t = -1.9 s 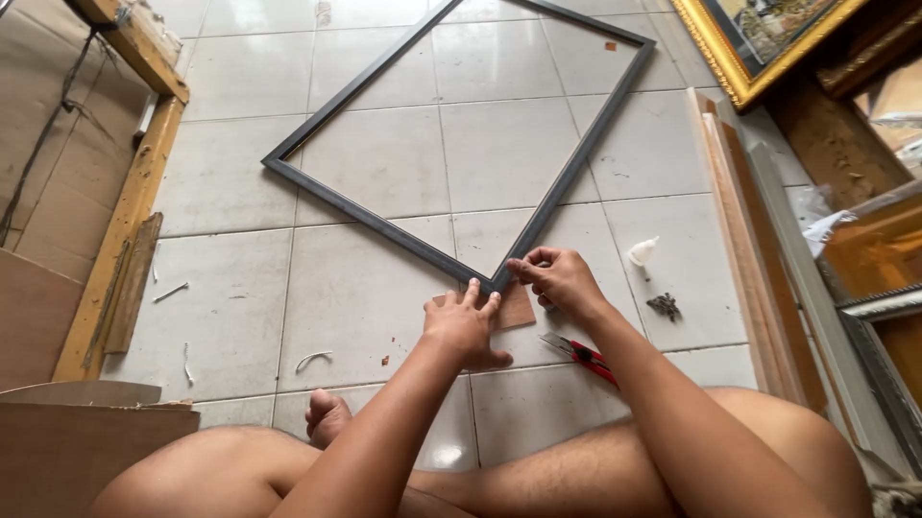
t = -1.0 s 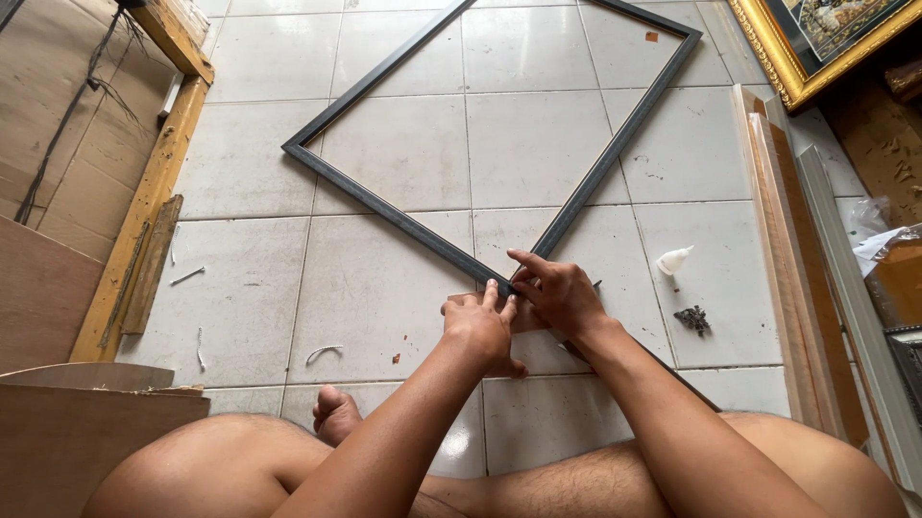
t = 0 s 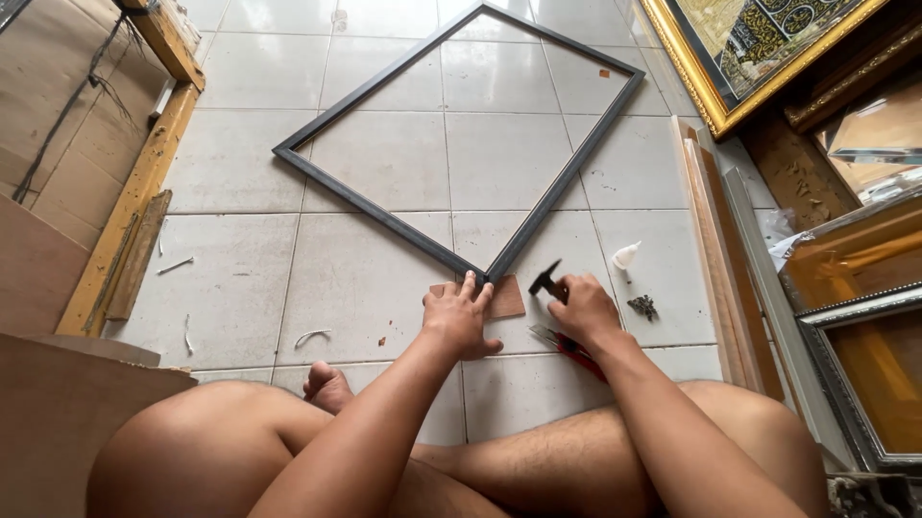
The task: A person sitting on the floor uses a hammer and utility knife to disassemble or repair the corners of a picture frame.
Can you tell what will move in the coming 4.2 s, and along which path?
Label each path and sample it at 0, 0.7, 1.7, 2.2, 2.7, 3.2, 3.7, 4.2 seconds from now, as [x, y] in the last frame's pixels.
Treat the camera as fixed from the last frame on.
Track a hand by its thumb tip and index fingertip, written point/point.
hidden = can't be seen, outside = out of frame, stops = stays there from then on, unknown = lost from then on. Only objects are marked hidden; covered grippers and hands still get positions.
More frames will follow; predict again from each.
small hammer with wooden handle: [559, 292] [510, 266] [498, 272] [505, 263] [511, 246] [514, 245] [500, 272] [572, 275]
right hand: [553, 304]/[557, 291] [512, 279]/[505, 251] [498, 283]/[493, 264] [507, 277]/[499, 254] [512, 266]/[508, 237] [513, 267]/[511, 237] [503, 291]/[497, 267] [566, 287]/[567, 278]

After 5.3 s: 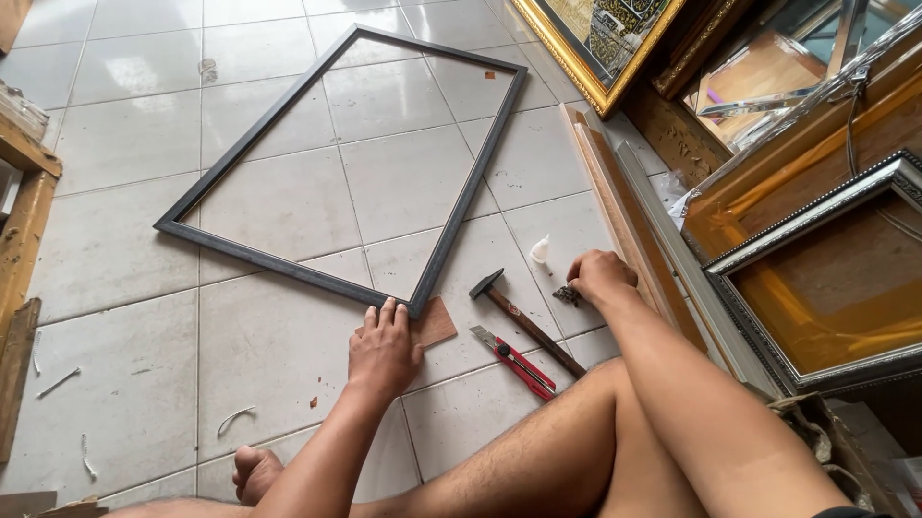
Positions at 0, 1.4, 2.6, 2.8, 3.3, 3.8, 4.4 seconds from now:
left hand: [419, 349]/[401, 309] [426, 354]/[391, 301] [401, 309]/[410, 299] [401, 308]/[409, 297] [408, 301]/[412, 296] stops
right hand: [573, 282]/[567, 279] [446, 284]/[450, 290] [412, 309]/[409, 276] [414, 300]/[409, 277] [410, 291]/[413, 281] [415, 293]/[412, 283] [423, 288]/[417, 283]

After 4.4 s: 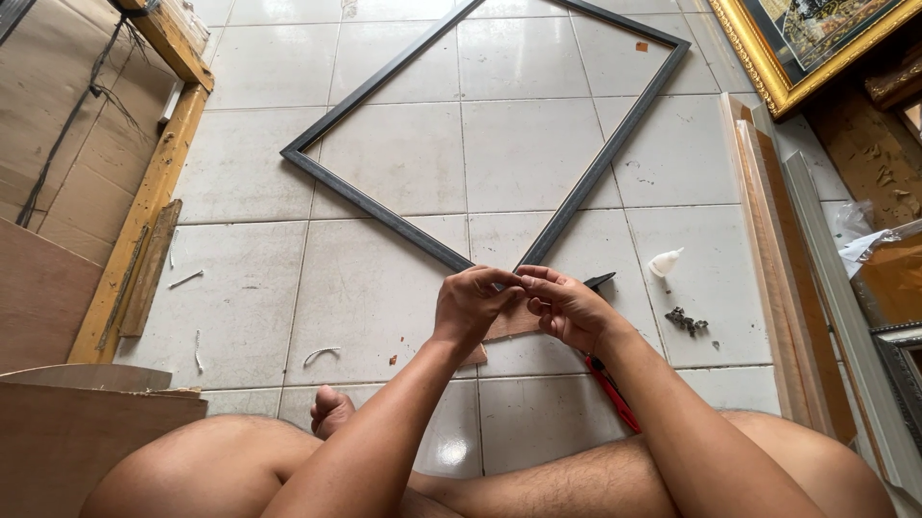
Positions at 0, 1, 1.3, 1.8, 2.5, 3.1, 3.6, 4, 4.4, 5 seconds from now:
left hand: [519, 289]/[521, 281] [518, 292]/[523, 283] [484, 272]/[488, 272] [431, 304]/[446, 302] [436, 344]/[442, 331] [484, 339]/[490, 333] [504, 291]/[506, 283] [513, 282]/[516, 267] [508, 281]/[515, 269] [511, 293]/[512, 282]
right hand: [527, 278]/[520, 271] [524, 283]/[520, 280] [540, 254]/[538, 274] [526, 273]/[525, 292] [542, 298]/[536, 291] [499, 346]/[510, 345] [514, 277]/[511, 285] [510, 267]/[509, 262] [512, 269]/[513, 263] [516, 287]/[512, 273]

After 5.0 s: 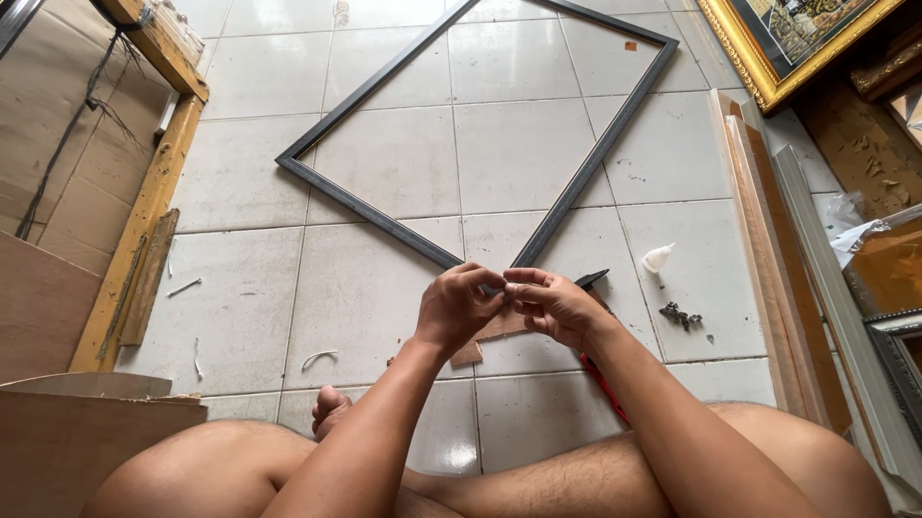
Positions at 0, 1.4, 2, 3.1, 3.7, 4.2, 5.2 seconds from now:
small hammer with wooden handle: [599, 298] [599, 298] [599, 298] [548, 313] [542, 297] [531, 296] [519, 292]
left hand: [504, 295]/[506, 285] [471, 318]/[486, 283] [477, 326]/[487, 281] [482, 340]/[487, 291] stops
right hand: [510, 290]/[506, 275] [510, 290]/[497, 278] [509, 288]/[500, 272] [546, 337]/[540, 319] [545, 310]/[542, 300] [537, 312]/[534, 282] [526, 308]/[521, 276]

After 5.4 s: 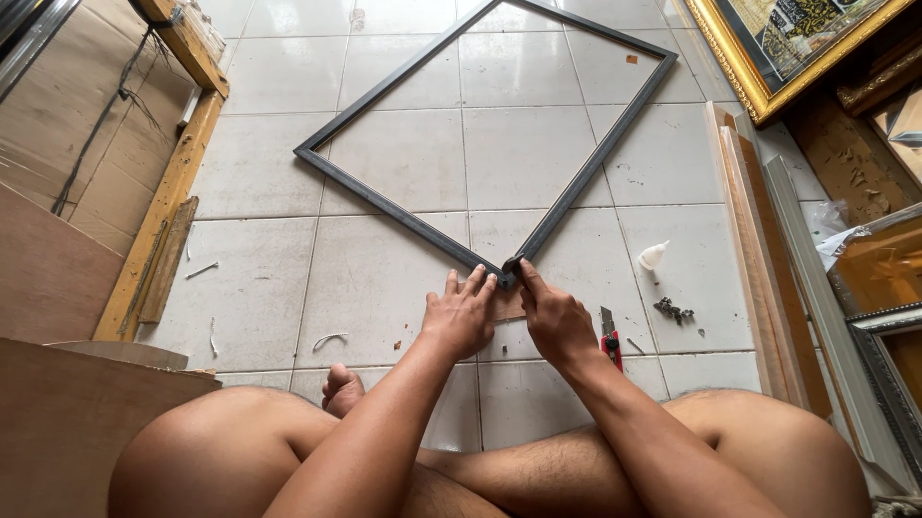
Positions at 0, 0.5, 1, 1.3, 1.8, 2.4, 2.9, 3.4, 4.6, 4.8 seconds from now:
small hammer with wooden handle: [521, 275] [525, 262] [531, 256] [526, 270] [533, 262] [520, 286] [529, 272] [531, 268] [564, 344] [564, 344]
left hand: [484, 326]/[492, 280] [491, 321]/[492, 280] [492, 319]/[492, 283] [493, 320]/[492, 283] [494, 321]/[492, 283] [493, 321]/[491, 283] [494, 321]/[492, 284] [492, 321]/[491, 284] [506, 297]/[504, 259] [511, 304]/[499, 267]
right hand: [528, 291]/[521, 261] [527, 280]/[524, 250] [531, 275]/[531, 246] [527, 284]/[524, 258] [530, 277]/[531, 254] [521, 297]/[516, 275] [526, 286]/[524, 262] [528, 283]/[527, 260] [533, 289]/[533, 288] [530, 291]/[529, 288]

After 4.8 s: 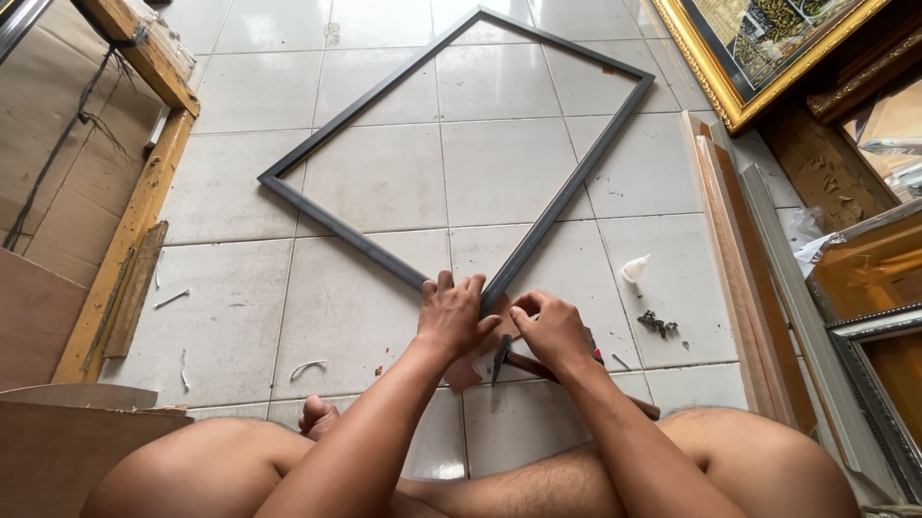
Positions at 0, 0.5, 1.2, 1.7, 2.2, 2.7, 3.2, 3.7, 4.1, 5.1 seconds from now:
black rectangular picture frame: [464, 144] [495, 161] [541, 169] [470, 178] [428, 148] [418, 152] [424, 153] [421, 150] [420, 150] [412, 153]
small hammer with wooden handle: [550, 374] [550, 374] [550, 374] [550, 374] [550, 374] [550, 374] [550, 374] [550, 374] [526, 376] [501, 423]
small notched plywood piece: [486, 342] [486, 342] [486, 342] [486, 342] [486, 342] [469, 352] [469, 343] [467, 338] [485, 326] [485, 326]
left hand: [496, 323]/[482, 285] [473, 330]/[481, 301] [390, 226]/[373, 253] [406, 221]/[408, 221] [465, 241]/[412, 231] [457, 281]/[404, 261] [448, 289]/[400, 266] [452, 298]/[438, 272] [472, 348]/[477, 301] [448, 335]/[479, 322]
right hand: [514, 312]/[513, 308] [545, 256]/[546, 250] [604, 236]/[569, 229] [611, 268]/[591, 265] [554, 286]/[537, 292] [525, 343]/[494, 323] [515, 356]/[520, 332] [505, 344]/[510, 328] [509, 340]/[510, 324] [494, 355]/[486, 351]

